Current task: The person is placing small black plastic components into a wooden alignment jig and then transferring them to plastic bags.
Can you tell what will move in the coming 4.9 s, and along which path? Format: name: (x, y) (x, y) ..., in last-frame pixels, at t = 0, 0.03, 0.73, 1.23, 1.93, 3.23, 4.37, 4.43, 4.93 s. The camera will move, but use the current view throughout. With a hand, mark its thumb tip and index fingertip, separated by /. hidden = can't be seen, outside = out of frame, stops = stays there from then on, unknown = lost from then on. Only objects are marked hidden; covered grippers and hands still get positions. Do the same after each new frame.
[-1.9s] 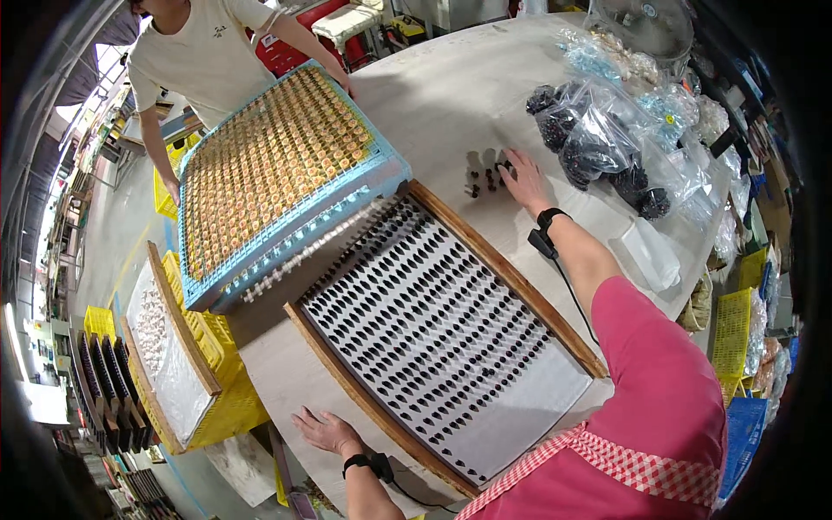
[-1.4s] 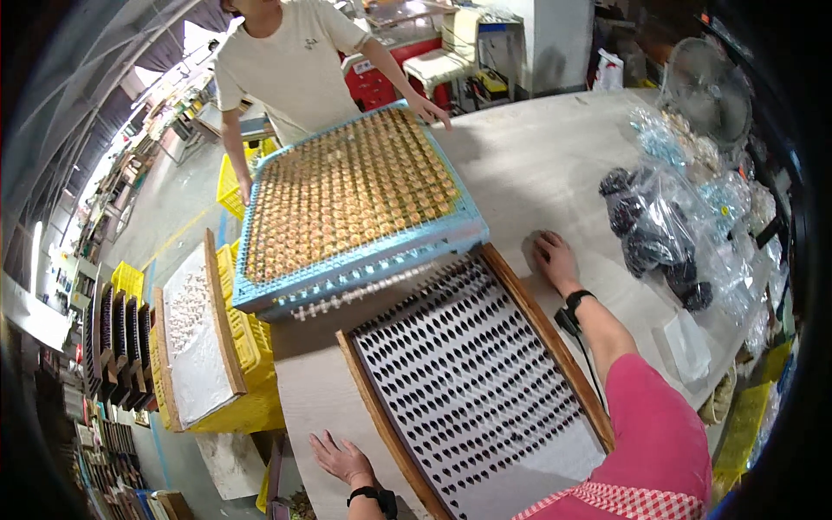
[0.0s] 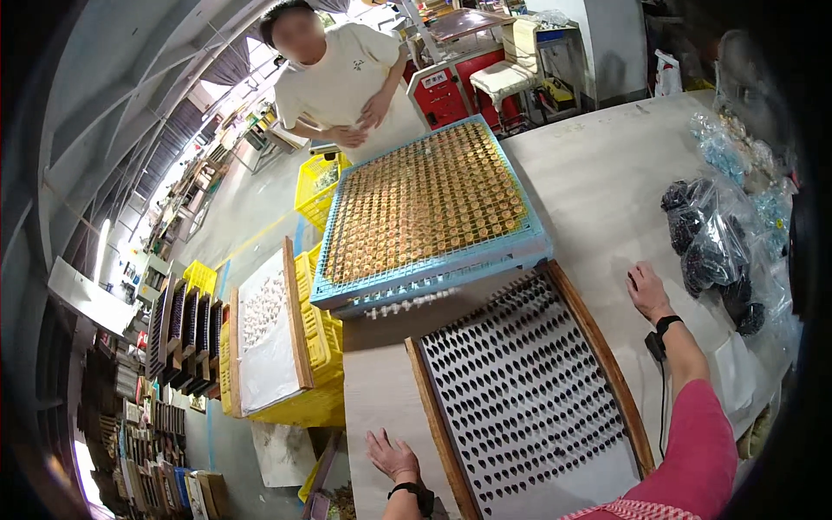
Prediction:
wooden-railed tray with white sheet: (526, 396) (526, 396) (526, 396) (525, 421) (542, 418) (545, 411) stops
large batch of black plastic pieces: (523, 387) (523, 387) (523, 387) (523, 387) (523, 387) (523, 387) (538, 399) stops
left hand: (400, 441)/(383, 432) (399, 442)/(382, 432) (392, 436)/(377, 426) (392, 440)/(384, 430) (443, 466)/(438, 453) (384, 464)/(368, 453) stops
right hand: (634, 283)/(636, 277) (634, 284)/(636, 277) (660, 313)/(662, 293) (633, 431)/(645, 403) (645, 439)/(649, 415) (557, 492)/(552, 483) (491, 476)/(488, 472) (492, 475)/(490, 472) (491, 465)/(483, 454)

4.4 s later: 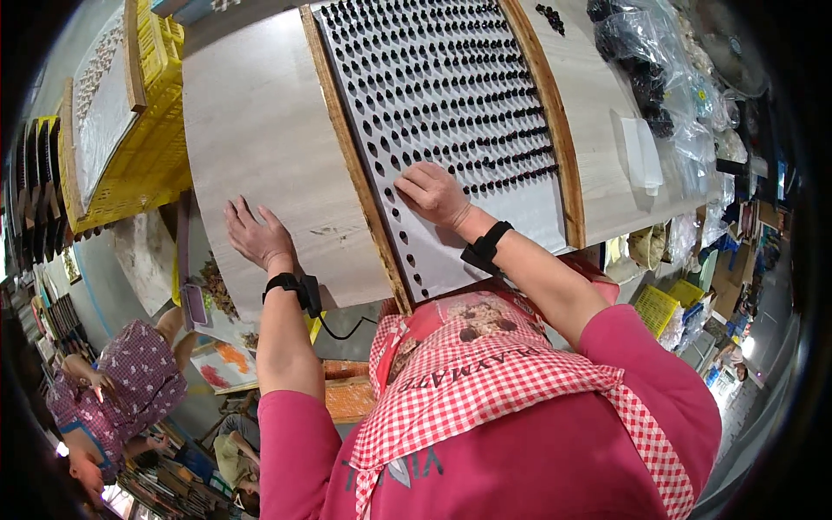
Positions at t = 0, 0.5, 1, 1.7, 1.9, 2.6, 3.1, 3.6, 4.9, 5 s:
right hand: (402, 190)/(401, 184) (400, 174)/(390, 156) (407, 176)/(400, 157) (395, 135)/(386, 114) (381, 132)/(383, 120) (401, 117)/(393, 100) (393, 115)/(389, 103) (375, 98)/(371, 86) (361, 61)/(354, 46) (361, 61)/(354, 47)

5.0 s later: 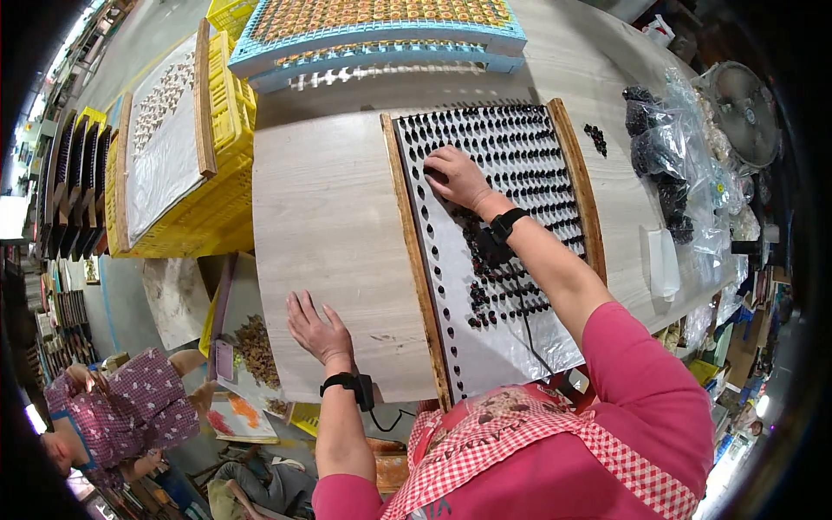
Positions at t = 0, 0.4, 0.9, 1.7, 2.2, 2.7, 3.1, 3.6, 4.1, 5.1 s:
large batch of black plastic pieces: (495, 218) (494, 222) (491, 220) (494, 223) (497, 228) (492, 235) stops
right hand: (429, 179)/(424, 164) (445, 176)/(444, 164) (427, 163)/(425, 150) (450, 167)/(452, 159) (477, 157)/(478, 142) (488, 192)/(490, 188) (496, 148)/(501, 134) (503, 179)/(503, 168) (530, 149)/(536, 134) (525, 177)/(527, 174)

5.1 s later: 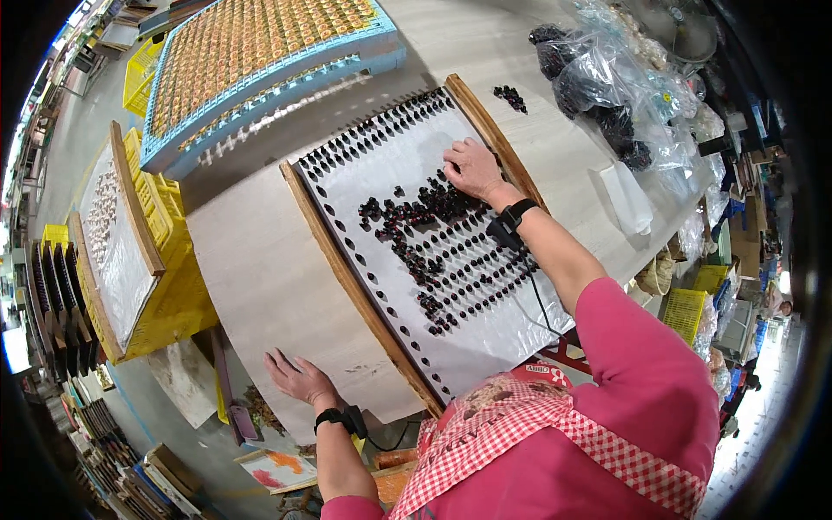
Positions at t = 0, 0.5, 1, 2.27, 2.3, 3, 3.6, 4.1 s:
large batch of black plastic pieces: (435, 237) (433, 242) (437, 240) (435, 252) (437, 252) (441, 260) (456, 260) (458, 264)
right hand: (447, 165)/(449, 161) (469, 223)/(470, 212) (469, 173)/(469, 162) (413, 188)/(417, 173) (414, 193)/(416, 179) (383, 224)/(376, 200) (399, 248)/(395, 238) (422, 247)/(418, 233)

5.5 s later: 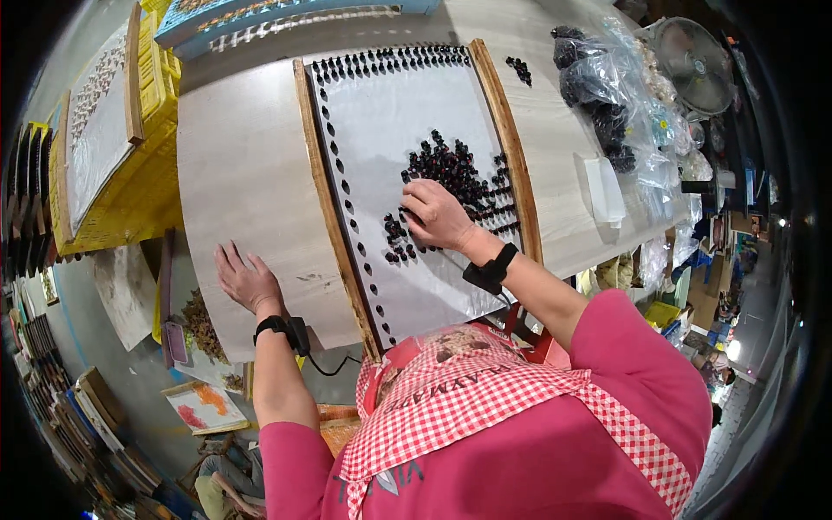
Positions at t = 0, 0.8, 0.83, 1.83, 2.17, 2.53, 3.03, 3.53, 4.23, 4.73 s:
left hand: (248, 256)/(229, 243) (245, 256)/(225, 243) (245, 255)/(225, 242) (483, 164)/(479, 145) (483, 174)/(481, 169) (487, 186)/(486, 175) (483, 173)/(478, 164) (489, 172)/(488, 163) (469, 200)/(471, 191) (445, 281)/(456, 262)
right hand: (407, 217)/(407, 207) (416, 247)/(414, 235) (420, 246)/(417, 233) (484, 253)/(505, 231) (483, 255)/(496, 228) (489, 255)/(502, 227) (486, 255)/(498, 222) (485, 244)/(488, 219) (479, 213)/(481, 188) (467, 241)/(472, 212)

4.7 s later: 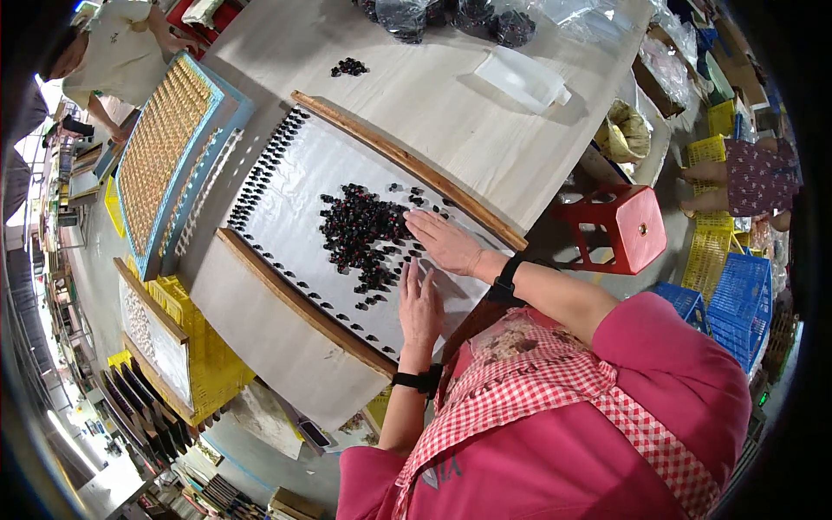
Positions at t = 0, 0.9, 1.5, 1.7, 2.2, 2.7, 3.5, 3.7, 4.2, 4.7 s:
left hand: (432, 291)/(429, 269) (396, 267)/(365, 259) (397, 268)/(359, 266) (406, 264)/(365, 261) (406, 262)/(367, 256) (404, 257)/(363, 256) (461, 288)/(443, 272) (491, 297)/(475, 281) (436, 285)/(423, 278) (370, 254)/(371, 255)
right hand: (425, 245)/(407, 222) (443, 227)/(419, 206) (441, 219)/(426, 197) (455, 228)/(435, 206) (458, 211)/(442, 201) (422, 246)/(405, 224) (404, 234)/(385, 214) (396, 235)/(369, 224) (365, 249)/(354, 241) (351, 233)/(354, 227)

